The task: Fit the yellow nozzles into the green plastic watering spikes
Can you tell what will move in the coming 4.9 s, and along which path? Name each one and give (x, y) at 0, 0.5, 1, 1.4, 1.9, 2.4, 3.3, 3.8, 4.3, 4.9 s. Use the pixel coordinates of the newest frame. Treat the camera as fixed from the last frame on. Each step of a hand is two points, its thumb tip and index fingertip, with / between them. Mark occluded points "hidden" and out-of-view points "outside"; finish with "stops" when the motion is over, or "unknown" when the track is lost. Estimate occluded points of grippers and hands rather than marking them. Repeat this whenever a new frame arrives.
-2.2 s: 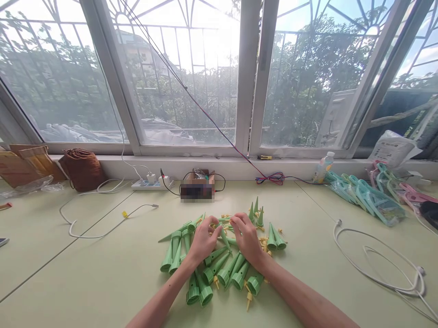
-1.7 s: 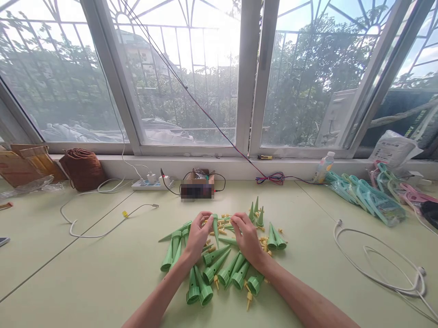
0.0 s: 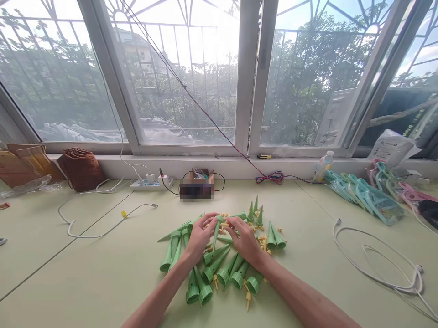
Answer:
left hand: (221, 218)/(221, 216) (225, 225)/(222, 212) (227, 225)/(225, 213) stops

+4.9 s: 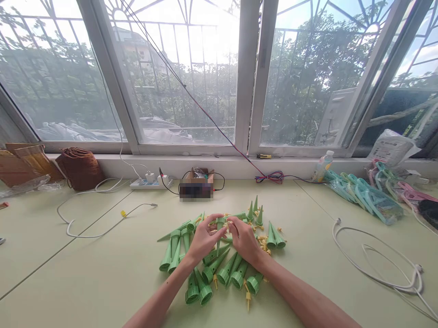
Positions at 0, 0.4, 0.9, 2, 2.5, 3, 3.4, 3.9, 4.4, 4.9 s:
green plastic watering spike: (220, 228) (219, 228) (220, 227) (226, 224) (233, 219) (271, 205) (267, 211) stops
left hand: (228, 227)/(226, 217) (227, 226)/(225, 217) (229, 226)/(227, 217) (223, 221)/(223, 220) stops
right hand: (231, 224)/(225, 222) (230, 225)/(225, 221) (231, 224)/(225, 224) (228, 228)/(226, 225) (235, 222)/(231, 220) (275, 194)/(275, 202) (266, 199)/(271, 209) (272, 196)/(271, 198) (237, 222)/(238, 220) (228, 243)/(230, 238)

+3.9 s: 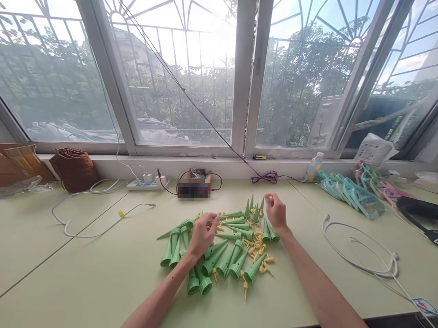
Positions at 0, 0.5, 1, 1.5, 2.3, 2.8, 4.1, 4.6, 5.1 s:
green plastic watering spike: (231, 236) (231, 236) (228, 237) (230, 235) (233, 214) (224, 214) stops
left hand: (220, 218)/(221, 222) (220, 219)/(221, 221) (219, 220)/(221, 220) (219, 220)/(220, 222) (228, 228)/(226, 219) (225, 224)/(226, 222) (222, 218)/(224, 219) stops
right hand: (267, 195)/(266, 197) (234, 221)/(235, 219) (226, 240)/(227, 236) (228, 240)/(226, 235) (232, 218)/(231, 209) (231, 221)/(227, 217) (235, 216)/(231, 210) (232, 220)/(229, 214) (232, 220)/(227, 216)

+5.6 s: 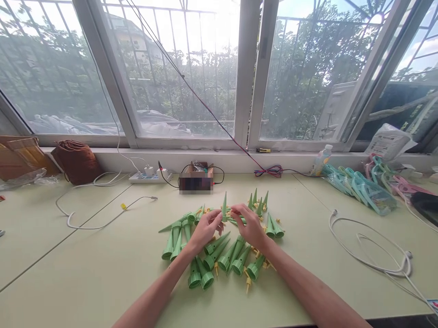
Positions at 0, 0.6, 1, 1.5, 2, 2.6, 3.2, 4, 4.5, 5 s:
small yellow nozzle: (229, 211) (230, 212) (229, 216) (228, 217) (227, 218) (227, 219) (227, 220) (227, 220) (227, 217) (233, 218)
left hand: (225, 213)/(228, 213) (224, 211)/(224, 220) (224, 211)/(227, 215) (230, 220)/(229, 211) (230, 224)/(228, 214) (231, 225)/(228, 216) (231, 225)/(229, 216) (230, 225)/(228, 216) (230, 222)/(228, 210) (227, 219)/(232, 215)
right hand: (234, 214)/(229, 211) (236, 212)/(230, 211) (233, 215)/(231, 220) (232, 217)/(231, 223) (231, 217)/(231, 224) (231, 217)/(234, 229) (230, 218)/(234, 229) (230, 217)/(233, 227) (230, 215)/(229, 222) (232, 210)/(232, 215)

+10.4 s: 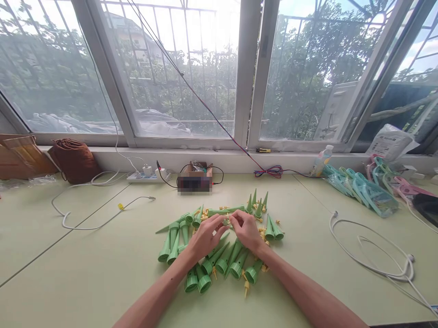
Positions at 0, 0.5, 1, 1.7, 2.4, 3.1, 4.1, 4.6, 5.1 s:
left hand: (227, 226)/(231, 222) (228, 224)/(228, 223) (228, 221)/(226, 222) (229, 225)/(225, 226) (228, 228)/(229, 231) (228, 221)/(225, 223) (229, 221)/(225, 224) (225, 214)/(223, 221) (225, 215)/(223, 224)
right hand: (230, 216)/(230, 224) (229, 216)/(230, 224) (228, 219)/(233, 226) (229, 220)/(234, 227) (229, 219)/(234, 227) (228, 219)/(234, 227) (227, 220)/(232, 228) (224, 224)/(226, 224) (225, 229)/(228, 232)

